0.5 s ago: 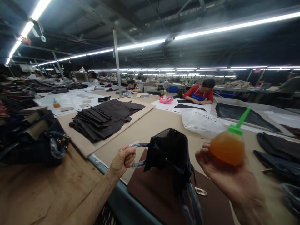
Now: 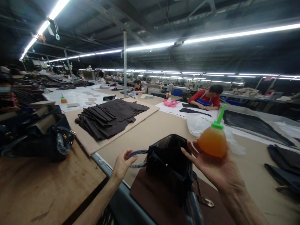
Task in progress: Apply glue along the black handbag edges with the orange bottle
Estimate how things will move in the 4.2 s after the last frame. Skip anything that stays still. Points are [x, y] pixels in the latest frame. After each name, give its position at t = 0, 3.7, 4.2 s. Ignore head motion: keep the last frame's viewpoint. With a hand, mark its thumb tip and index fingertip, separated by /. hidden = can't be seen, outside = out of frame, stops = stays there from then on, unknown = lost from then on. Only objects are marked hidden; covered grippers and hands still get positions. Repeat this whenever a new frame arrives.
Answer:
black handbag: [170, 167] hidden [204, 218]
orange glue bottle with green nozzle: [213, 141] [283, 187] outside
right hand: [222, 140]/[205, 136] outside/[256, 170] outside/[274, 174]

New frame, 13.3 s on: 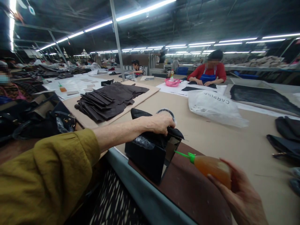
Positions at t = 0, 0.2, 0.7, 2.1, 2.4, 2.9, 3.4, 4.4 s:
black handbag: [151, 149] [151, 149] [150, 149] [138, 169] [137, 171] [134, 178] [131, 184] [132, 188]
orange glue bottle with green nozzle: [212, 169] [209, 171] [202, 176] [200, 186] [199, 190] [199, 196] [198, 200] [196, 213]
left hand: [166, 135]/[172, 132] [164, 135]/[172, 133] [164, 139]/[169, 137] [155, 158]/[159, 155] [155, 160]/[157, 158] [153, 166]/[156, 162] [148, 172]/[155, 166] [148, 174]/[155, 166]
right hand: [212, 176]/[219, 160] [209, 178]/[216, 162] [202, 182]/[208, 167] [200, 188]/[204, 174] [199, 191]/[204, 177] [199, 196]/[203, 181] [198, 197]/[201, 185] [195, 215]/[197, 195]

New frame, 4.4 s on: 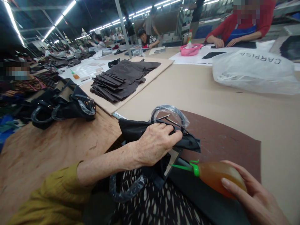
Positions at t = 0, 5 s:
black handbag: [157, 155] [168, 102]
left hand: [171, 144]/[178, 137] [179, 97]/[189, 101]

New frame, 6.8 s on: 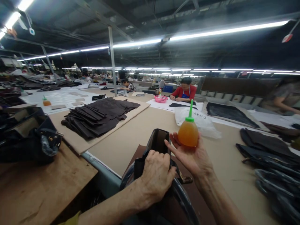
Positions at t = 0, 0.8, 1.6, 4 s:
black handbag: [157, 164] [164, 173] [169, 182] [172, 174]
orange glue bottle with green nozzle: [188, 134] [199, 143] [207, 144] [205, 143]
left hand: [172, 166]/[168, 166] [159, 152]/[156, 149] [154, 156]/[153, 154] [157, 151]/[157, 146]
right hand: [195, 133]/[184, 131] [213, 142]/[193, 142] [214, 142]/[199, 137] [211, 142]/[196, 138]

